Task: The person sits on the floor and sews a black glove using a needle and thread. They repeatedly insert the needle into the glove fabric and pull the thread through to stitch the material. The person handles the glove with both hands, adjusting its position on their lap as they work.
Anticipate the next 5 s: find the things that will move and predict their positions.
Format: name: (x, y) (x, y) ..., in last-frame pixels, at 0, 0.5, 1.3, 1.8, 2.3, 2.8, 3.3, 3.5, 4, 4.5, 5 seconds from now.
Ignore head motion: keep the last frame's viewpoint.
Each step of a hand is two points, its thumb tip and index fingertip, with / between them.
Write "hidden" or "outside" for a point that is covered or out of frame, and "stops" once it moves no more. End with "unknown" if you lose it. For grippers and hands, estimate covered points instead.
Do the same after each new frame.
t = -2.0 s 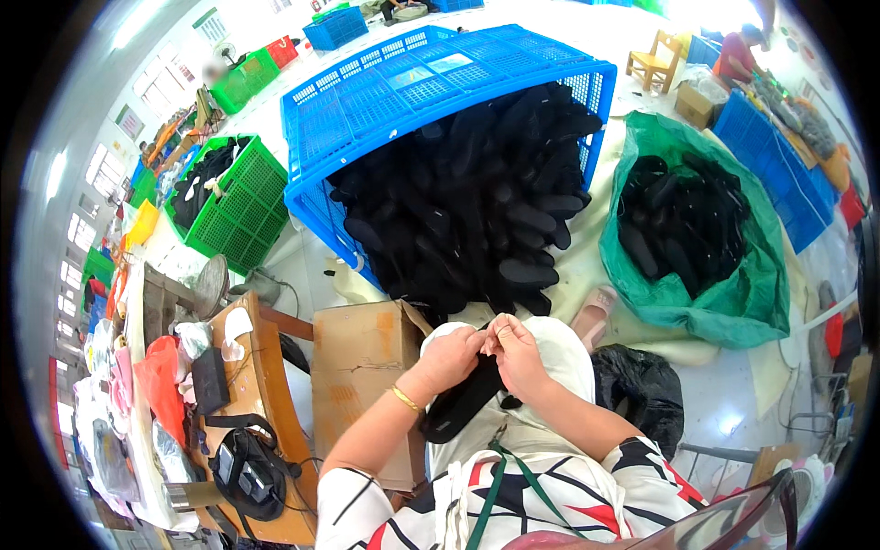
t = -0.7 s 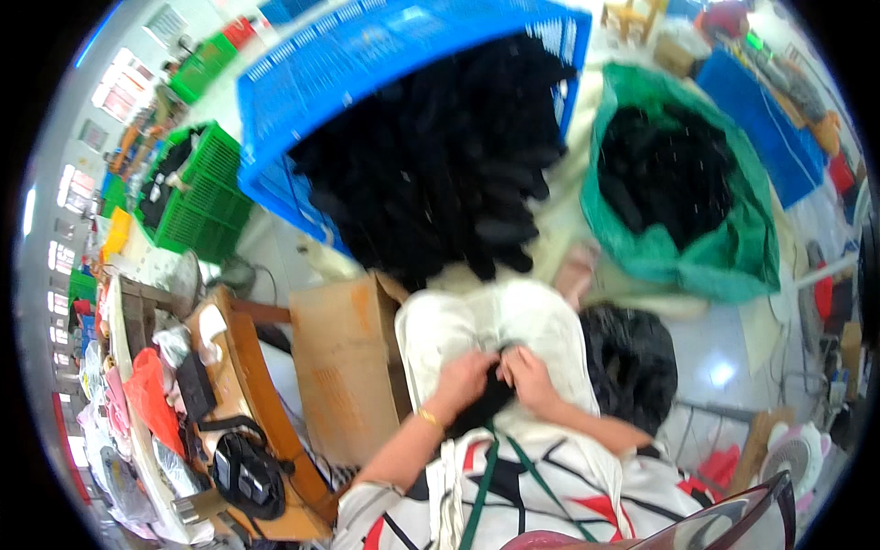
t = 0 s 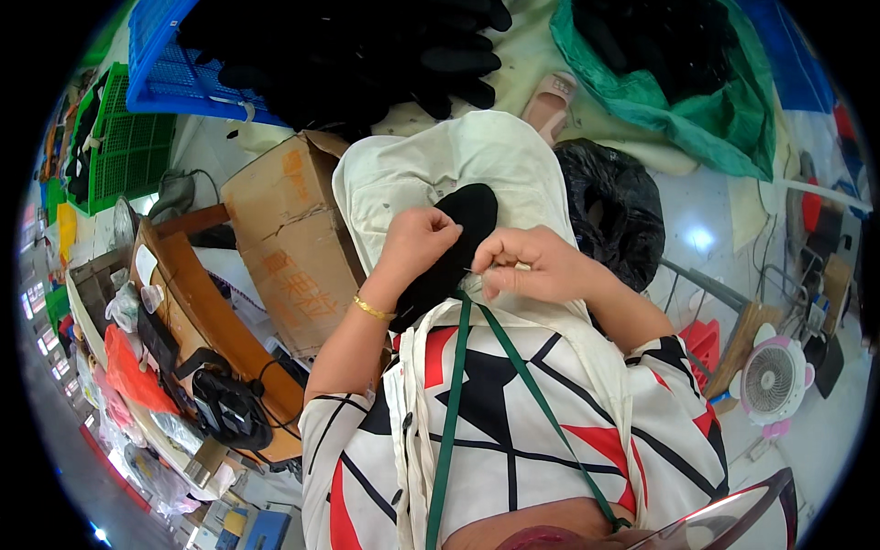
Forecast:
left hand: (460, 227)/(447, 236) (446, 219)/(442, 238) (437, 221)/(435, 223) (429, 220)/(430, 225) (450, 220)/(428, 228) (442, 214)/(429, 200) (439, 220)/(440, 230) (440, 223)/(438, 231) (442, 217)/(443, 221) (451, 231)/(445, 226) (454, 218)/(448, 218)
right hand: (492, 271)/(481, 269) (473, 237)/(475, 232) (462, 217)/(461, 215) (470, 193)/(474, 188) (473, 196)/(480, 191) (474, 264)/(471, 260) (463, 241)/(467, 238) (467, 215)/(469, 213) (451, 218)/(451, 212) (468, 192)/(471, 190) (464, 195)/(466, 195)

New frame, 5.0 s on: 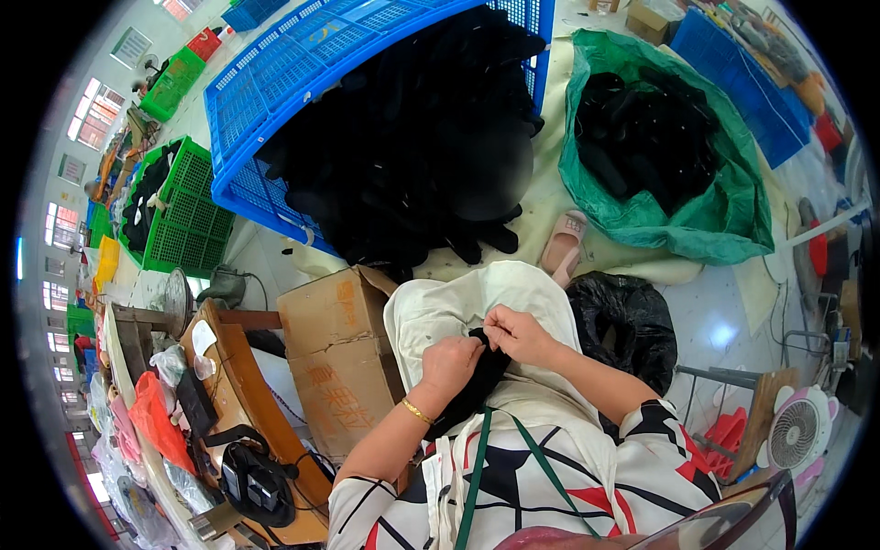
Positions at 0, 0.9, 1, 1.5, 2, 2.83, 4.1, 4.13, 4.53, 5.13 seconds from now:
black fabric slipper-shaped piece: (474, 381) (472, 380) (470, 379) (469, 378) (472, 379) (472, 380) (485, 368) (484, 367) (490, 359) (424, 338)
metal thread snips on green strap: hidden hidden hidden (508, 375) (532, 346) (494, 343) hidden hidden hidden hidden
left hand: (482, 349)/(477, 349) (480, 340)/(475, 341) (479, 340)/(474, 341) (478, 337)/(472, 337) (477, 337)/(472, 338) (473, 337)/(473, 341) (479, 364)/(475, 367) (481, 361)/(475, 366) (493, 365)/(481, 359) (443, 343)/(438, 354)
right hand: (489, 329)/(491, 329) (485, 405)/(513, 389) (489, 407)/(518, 389) (506, 399)/(513, 377) (527, 354)/(521, 357) (494, 348)/(506, 343) (524, 277)/(522, 275) (528, 277)/(526, 275) (520, 294)/(522, 294) (452, 320)/(467, 314)

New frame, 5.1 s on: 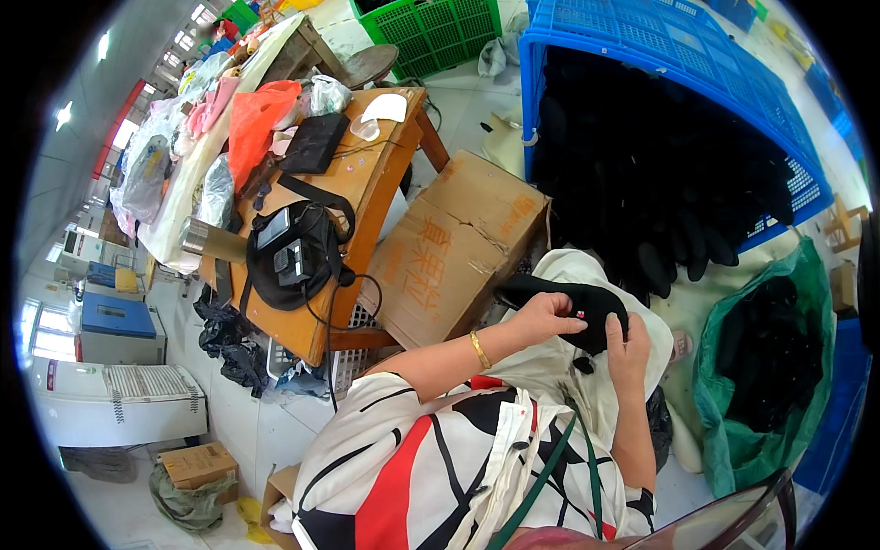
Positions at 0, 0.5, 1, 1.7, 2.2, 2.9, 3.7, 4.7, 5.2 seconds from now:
black fabric slipper-shaped piece: (575, 305) (560, 323) (557, 322) hidden hidden hidden hidden hidden hidden
small black bow: (584, 363) (584, 363) (584, 363) (584, 363) (584, 363) (582, 358) (613, 344) (588, 356) (577, 365)
sewing needle with thread: hidden hidden hidden hidden hidden hidden (652, 381) (629, 361) (616, 350)
left hand: (582, 324)/(568, 325) (565, 332)/(563, 329) (560, 337)/(554, 333) (557, 294)/(553, 277) (611, 361)/(630, 341) (581, 350)/(585, 351) (601, 341)/(610, 329) (587, 356)/(592, 355) (572, 368)/(585, 363)
right hand: (610, 318)/(617, 325) (601, 316)/(621, 301) (588, 316)/(608, 304) (723, 393)/(725, 391) (661, 368)/(641, 360) (631, 376)/(629, 373) (623, 354)/(623, 349) (599, 360)/(602, 376) (613, 373)/(611, 369)

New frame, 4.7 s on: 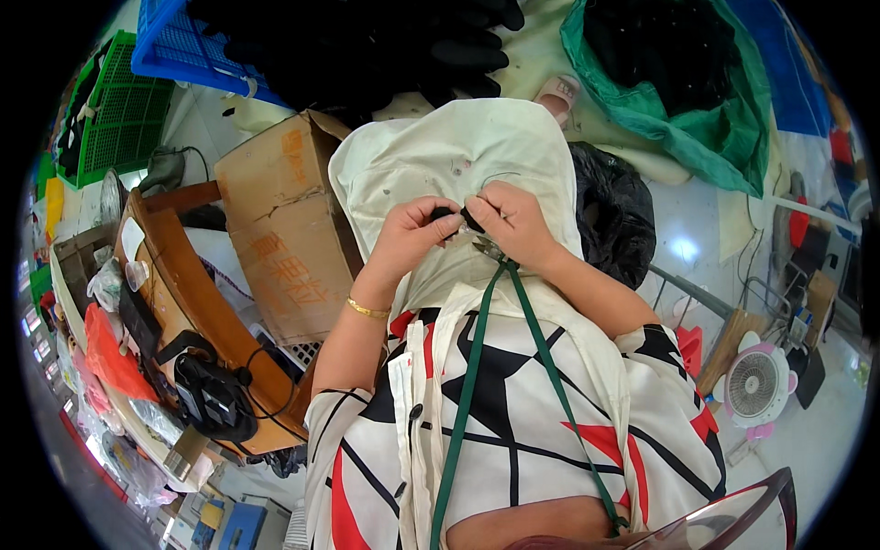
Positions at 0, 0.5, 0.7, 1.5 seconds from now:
small black bow: (458, 216) (455, 236) (458, 246) (462, 260)
sewing needle with thread: (501, 181) (475, 187) (481, 225) (468, 251)
left hand: (454, 219)/(459, 211) (451, 246)/(457, 230) (450, 250)/(458, 234) (451, 263)/(460, 249)
right hand: (467, 214)/(489, 222) (494, 212)/(489, 209) (496, 234)/(484, 232) (493, 249)/(475, 249)

